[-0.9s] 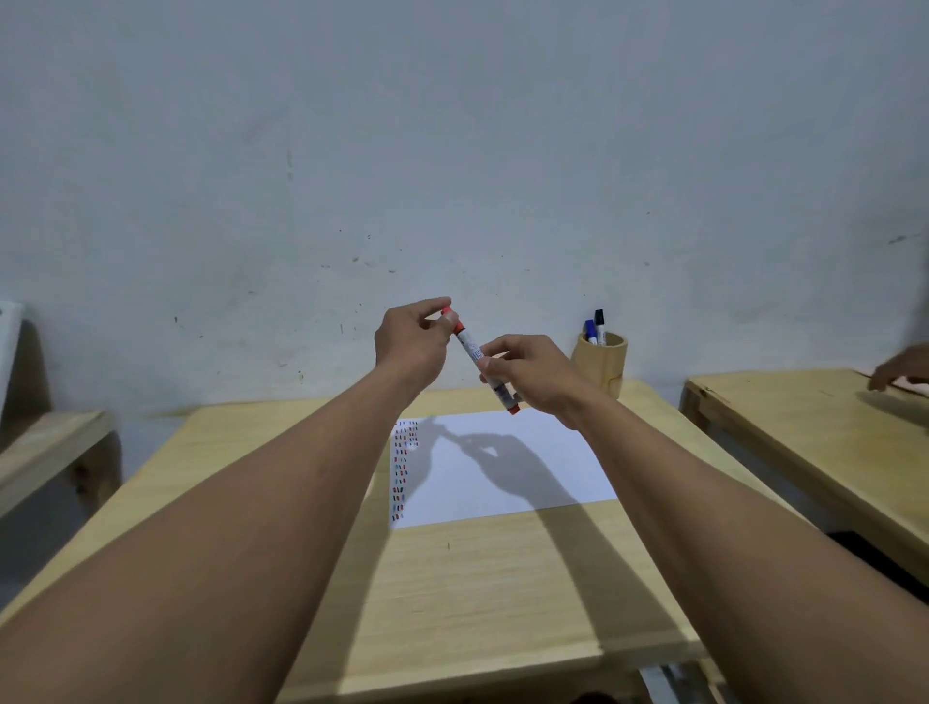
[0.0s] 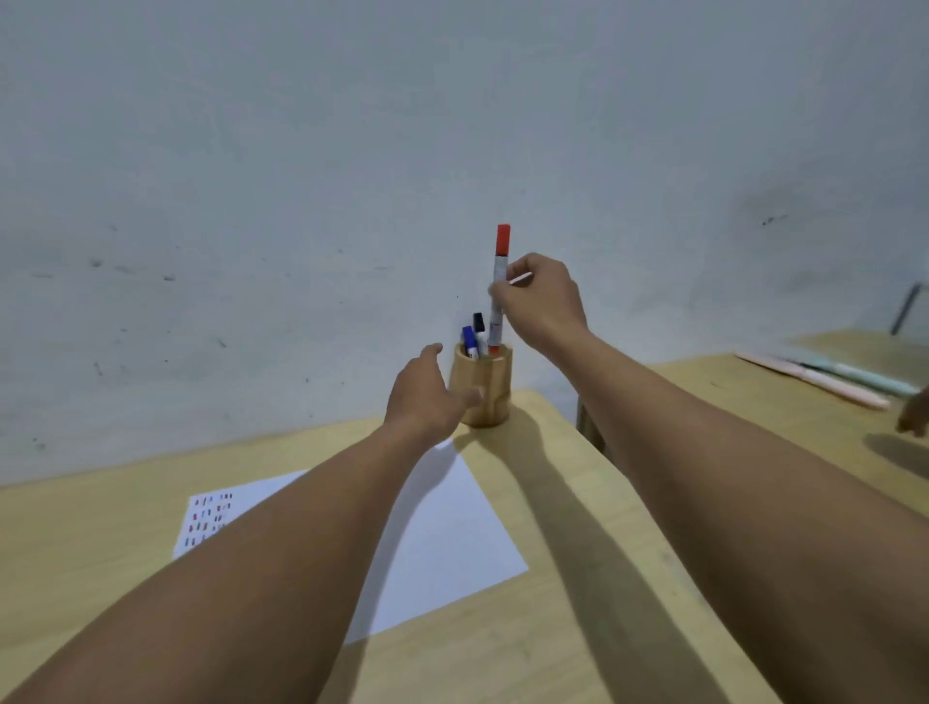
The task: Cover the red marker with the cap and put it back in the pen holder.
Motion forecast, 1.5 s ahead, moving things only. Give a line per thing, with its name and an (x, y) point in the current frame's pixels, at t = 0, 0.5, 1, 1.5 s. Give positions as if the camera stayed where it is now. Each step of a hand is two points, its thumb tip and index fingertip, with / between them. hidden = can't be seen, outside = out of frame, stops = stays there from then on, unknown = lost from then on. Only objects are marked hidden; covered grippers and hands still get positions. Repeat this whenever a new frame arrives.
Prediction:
red-capped marker: (498, 290) (496, 333) (490, 346) (481, 347)
left hand: (484, 389)/(437, 343) (490, 377)/(467, 364) stops
right hand: (498, 277)/(501, 274) (499, 322)/(504, 335) (492, 331)/(497, 348) (474, 339)/(489, 355)

